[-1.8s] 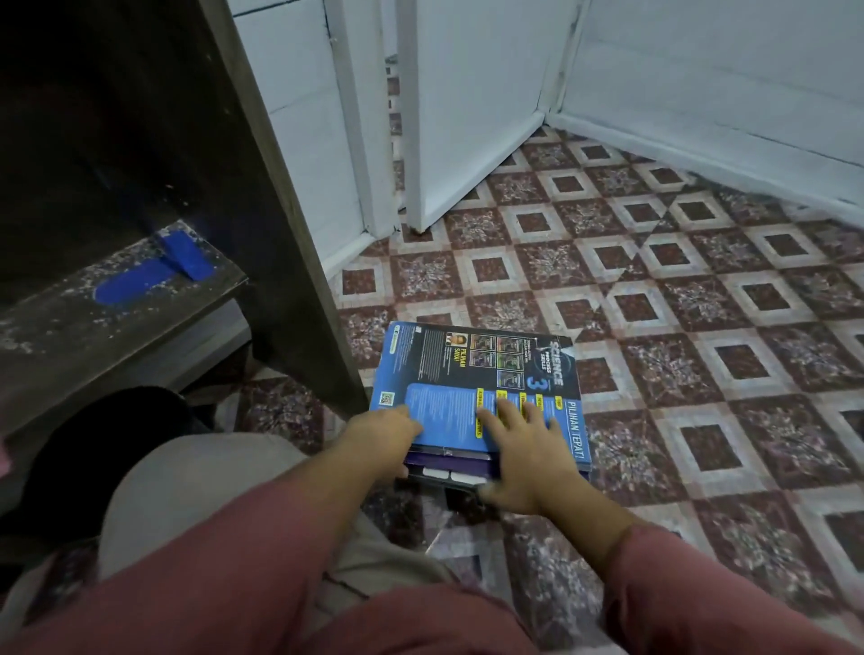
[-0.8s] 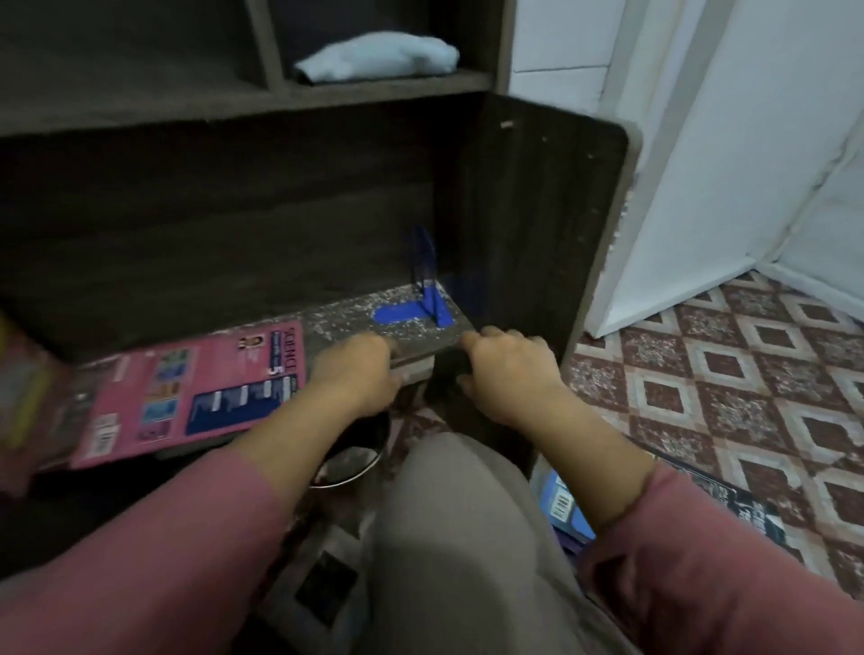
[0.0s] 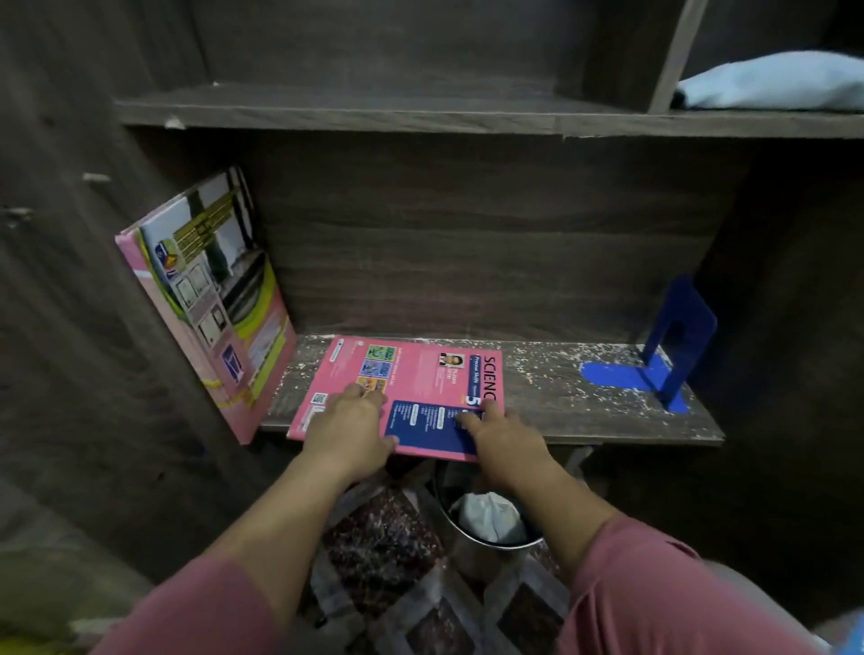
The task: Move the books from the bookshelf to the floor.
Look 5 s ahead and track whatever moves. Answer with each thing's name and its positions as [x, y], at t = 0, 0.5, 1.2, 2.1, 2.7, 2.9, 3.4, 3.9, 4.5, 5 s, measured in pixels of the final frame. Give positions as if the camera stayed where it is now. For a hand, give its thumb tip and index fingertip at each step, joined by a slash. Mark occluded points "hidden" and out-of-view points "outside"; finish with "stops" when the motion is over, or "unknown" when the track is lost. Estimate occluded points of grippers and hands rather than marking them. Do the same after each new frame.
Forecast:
pink Science workbook: [402, 392] [395, 378] [379, 277] [364, 324] [433, 314] [429, 313] [426, 301] [440, 299] [461, 275] outside
pink book with photo cover: [216, 300] [216, 300] [216, 300] [216, 300] [232, 281] [236, 288] [289, 290] [406, 290] [449, 273] outside
left hand: [399, 435]/[382, 390] [392, 415]/[372, 365] [345, 320]/[345, 327] [365, 315]/[330, 284] [242, 289]/[185, 245] [230, 274]/[143, 206] [269, 249]/[264, 264] [401, 267]/[397, 264] [447, 335]/[435, 285] [815, 432]/outside
right hand: [475, 474]/[463, 414] [475, 387]/[457, 347] [477, 372]/[463, 321] [391, 428]/[404, 358] [432, 368]/[447, 338] [431, 371]/[444, 338] [421, 363]/[436, 334] [444, 395]/[453, 327] [518, 383]/[493, 318] outside

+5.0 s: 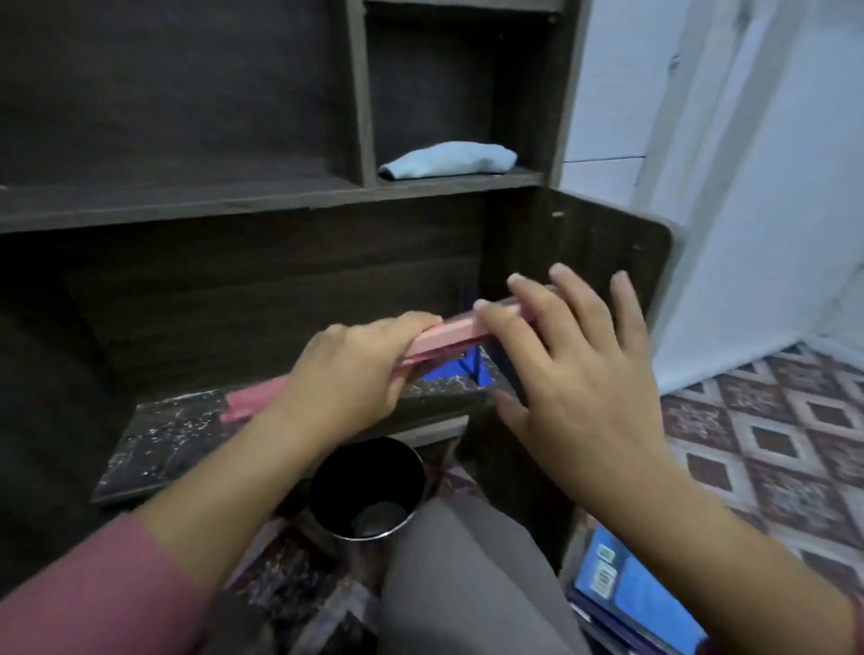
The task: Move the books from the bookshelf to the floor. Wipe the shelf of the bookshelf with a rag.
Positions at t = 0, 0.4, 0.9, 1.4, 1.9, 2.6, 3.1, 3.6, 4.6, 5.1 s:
pink Science workbook: [425, 358] [611, 469] [776, 573] hidden hidden hidden hidden hidden hidden hidden
pink book with photo cover: [419, 344] [543, 378] [719, 518] [706, 561] [687, 602] [720, 611] stops
blue metal bookend: [463, 365] [463, 365] [463, 365] [463, 365] [463, 365] [463, 365] [460, 339] [396, 326] [474, 429] [465, 493]
left hand: [416, 363]/[444, 315] [693, 434]/[694, 406] [685, 510]/[714, 505] [649, 534]/[668, 525] [614, 618]/[639, 566] [466, 414]/[460, 392] [384, 401]/[381, 378] [345, 382]/[329, 353] [409, 421]/[407, 379] [391, 457]/[390, 423]
right hand: [508, 387]/[497, 308] [747, 467]/[816, 445] outside/[846, 527] outside/[796, 618] outside [518, 407]/[513, 394] [464, 339]/[467, 341] [411, 344]/[399, 315] [482, 435]/[492, 432] [482, 493]/[483, 492]

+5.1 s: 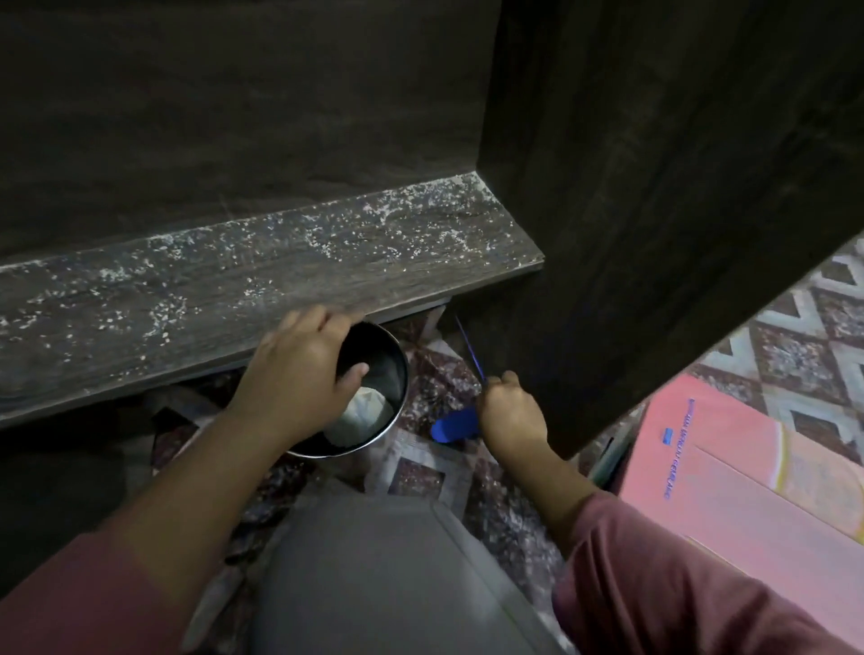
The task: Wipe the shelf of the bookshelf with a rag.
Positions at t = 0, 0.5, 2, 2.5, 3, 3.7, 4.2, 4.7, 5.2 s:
blue metal bookend: [470, 394] [453, 389] [412, 399] stops
light blue rag: hidden hidden outside outside [386, 226] [398, 208] [382, 246] [373, 228] [371, 219]
small round waste bin: [351, 398] [351, 398] [351, 398] [351, 398] [351, 398] [351, 398] [334, 399] [337, 398] [334, 423]
left hand: [366, 364]/[360, 310] [333, 326]/[340, 308] [318, 168]/[320, 122] [274, 238]/[270, 190] [273, 391]/[274, 344] [358, 426]/[347, 392] [330, 464]/[332, 460] [327, 439]/[334, 441] [321, 404]/[348, 382]
right hand: [493, 393]/[490, 389] [468, 414]/[470, 418] outside [420, 13]/outside [388, 267]/[420, 229] [406, 241]/[436, 192] [357, 281]/[388, 238] [397, 266]/[388, 202] [390, 256]/[379, 191]

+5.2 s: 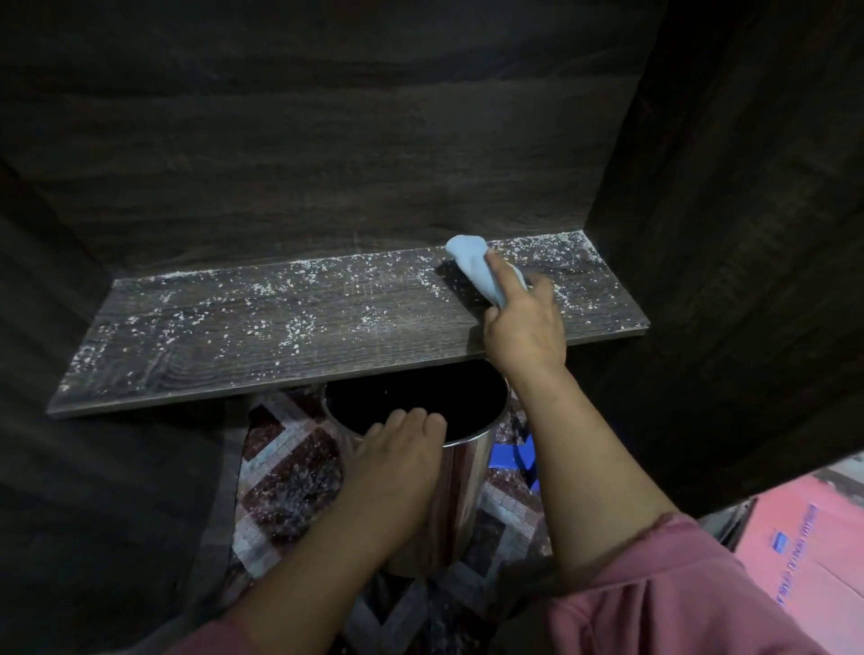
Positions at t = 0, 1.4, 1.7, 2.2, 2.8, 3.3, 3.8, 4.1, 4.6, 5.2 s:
light blue rag: [483, 270] [513, 280] [468, 286] [454, 301] [434, 330] [435, 322] [435, 293] [402, 328] [422, 301] [517, 262]
small round waste bin: [425, 452] [431, 449] [428, 448] [424, 449] [421, 453] [417, 446] [407, 445] [399, 452] [381, 458] [431, 453]
left hand: [421, 433]/[444, 416] [424, 446]/[444, 431] [425, 449]/[445, 429] [416, 446]/[438, 430] [414, 447]/[436, 432] [413, 445]/[431, 429] [406, 448]/[422, 429] [400, 452]/[418, 433] [388, 456]/[404, 437] [424, 453]/[445, 438]
right hand: [497, 305]/[495, 247] [497, 300]/[514, 276] [473, 294]/[484, 262] [468, 333]/[456, 294] [472, 343]/[450, 334] [473, 340]/[448, 329] [454, 328]/[438, 287] [443, 345]/[411, 331] [450, 333]/[429, 301] [532, 287]/[528, 252]

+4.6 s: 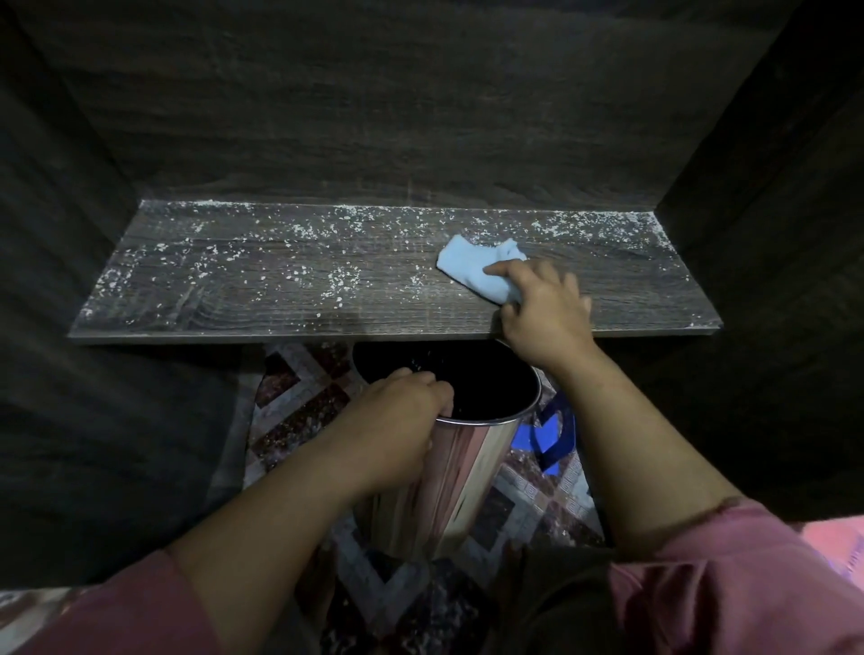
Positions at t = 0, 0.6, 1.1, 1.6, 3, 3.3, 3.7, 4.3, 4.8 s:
light blue rag: [482, 267] [594, 237] [605, 261] [661, 260] [526, 221] [520, 249] [500, 282] [504, 256] [483, 317]
small round waste bin: [445, 436] [490, 439] [519, 433] [527, 427] [471, 425] [455, 430] [452, 444] [455, 436] [459, 439]
left hand: [433, 429]/[453, 412] [470, 430]/[494, 418] [508, 431]/[523, 413] [516, 421]/[534, 406] [464, 402]/[482, 388] [444, 400]/[466, 387] [446, 409]/[469, 398] [428, 410]/[457, 405] [436, 417]/[456, 404]
right hand: [508, 306]/[489, 268] [607, 267]/[607, 227] [596, 294]/[613, 255] [648, 286]/[665, 249] [529, 256]/[520, 216] [522, 289]/[512, 245] [510, 340]/[492, 287] [544, 286]/[509, 246] [527, 323]/[491, 318]

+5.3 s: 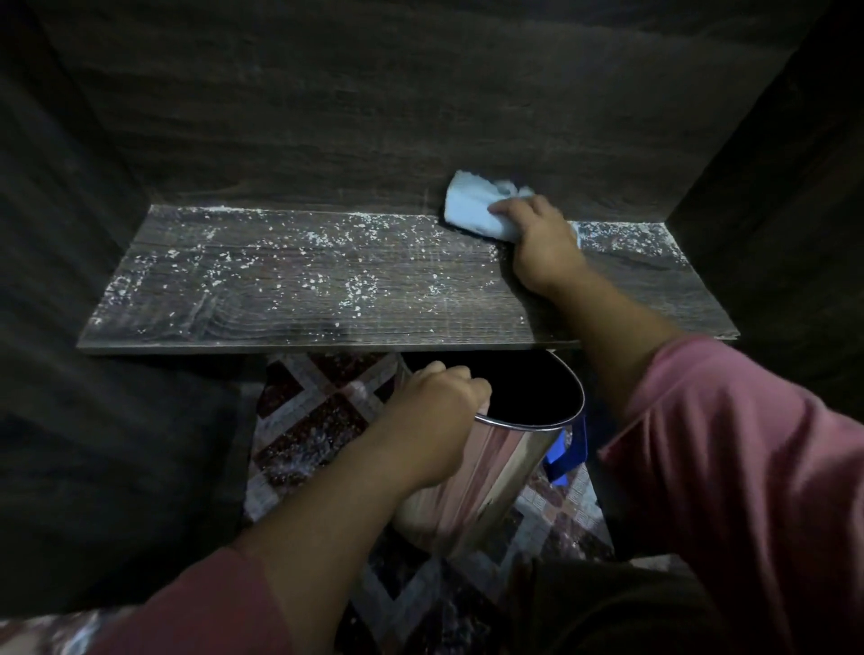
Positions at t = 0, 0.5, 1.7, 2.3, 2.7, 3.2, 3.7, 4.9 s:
light blue rag: [489, 209] [494, 243] [524, 289] [546, 276] [522, 303] [649, 273] [663, 241] [543, 235]
small round waste bin: [486, 443] [473, 446] [486, 457] [488, 459] [491, 452] [526, 443] [530, 430] [522, 431]
left hand: [462, 413]/[488, 404] [448, 417]/[480, 410] [455, 430]/[485, 426] [465, 440]/[488, 430] [468, 435]/[494, 423] [499, 424]/[523, 416] [505, 413]/[528, 401] [503, 401]/[532, 391]
right hand: [523, 246]/[494, 212] [531, 267]/[497, 256] [558, 311]/[528, 285] [578, 296]/[571, 272] [559, 328]/[541, 308] [615, 295]/[644, 255] [653, 292]/[668, 242] [569, 259]/[552, 221]

